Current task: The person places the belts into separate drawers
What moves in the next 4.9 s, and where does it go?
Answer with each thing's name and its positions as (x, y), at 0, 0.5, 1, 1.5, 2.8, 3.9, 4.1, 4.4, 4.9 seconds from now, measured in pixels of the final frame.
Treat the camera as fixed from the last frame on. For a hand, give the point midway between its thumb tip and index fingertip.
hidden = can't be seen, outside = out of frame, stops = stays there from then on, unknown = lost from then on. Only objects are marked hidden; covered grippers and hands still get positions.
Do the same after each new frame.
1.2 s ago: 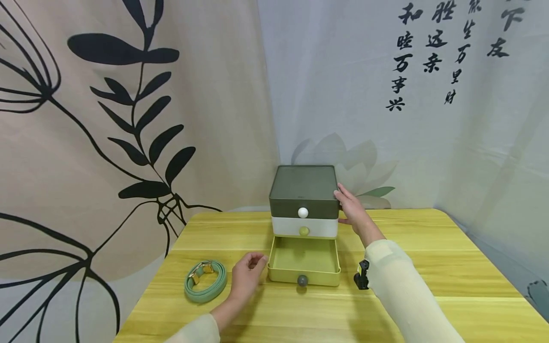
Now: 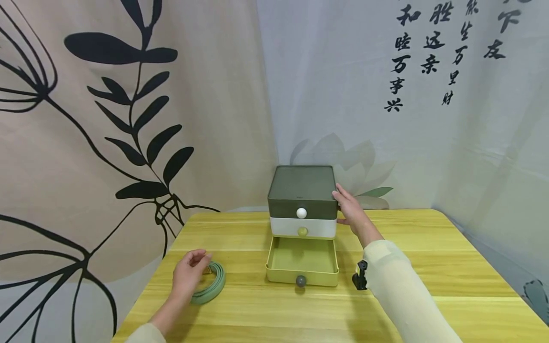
coiled green belt: (205, 283) (205, 283) (205, 283) (205, 283) (205, 281) (214, 263) (219, 258) (228, 254) (243, 250)
left hand: (204, 252) (185, 264) (189, 279) (191, 290) (193, 294) (203, 274) (206, 270) (214, 266) (228, 262)

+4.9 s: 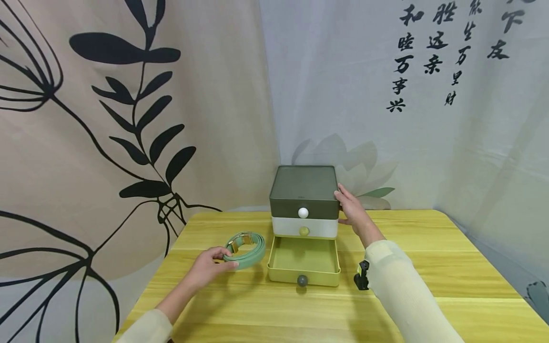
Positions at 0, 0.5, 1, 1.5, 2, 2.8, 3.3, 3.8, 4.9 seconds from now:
coiled green belt: (245, 250) (263, 250) (279, 252) (289, 255) (296, 255) (301, 256) stops
left hand: (230, 261) (248, 260) (263, 262) (274, 263) (280, 262) (288, 261) (291, 260) stops

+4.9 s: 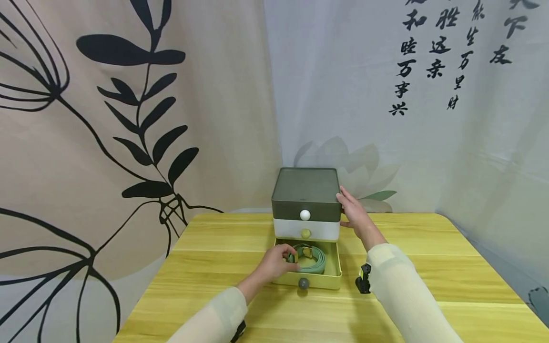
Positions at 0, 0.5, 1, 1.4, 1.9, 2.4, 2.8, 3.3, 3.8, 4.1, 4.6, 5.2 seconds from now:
yellow drawer with gray knob: (306, 268) (306, 268) (306, 268) (306, 268) (306, 268) (306, 268) (306, 268) (306, 268) (306, 266) (306, 263) (306, 258) (307, 255)
left hand: (294, 261) (294, 261) (288, 259) (286, 264) (289, 276) (295, 285) (298, 287) (298, 285) (300, 284) (300, 279) (300, 272) (301, 264)

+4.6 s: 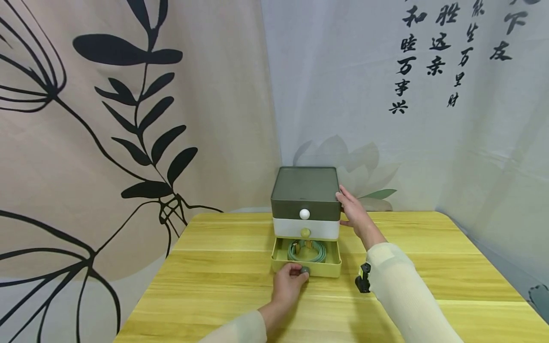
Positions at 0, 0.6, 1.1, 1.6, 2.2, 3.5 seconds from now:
yellow drawer with gray knob: (306, 258) (306, 254) (306, 252) (306, 250) stops
left hand: (301, 271) (301, 263) (301, 259) (300, 254) (300, 250) (301, 247)

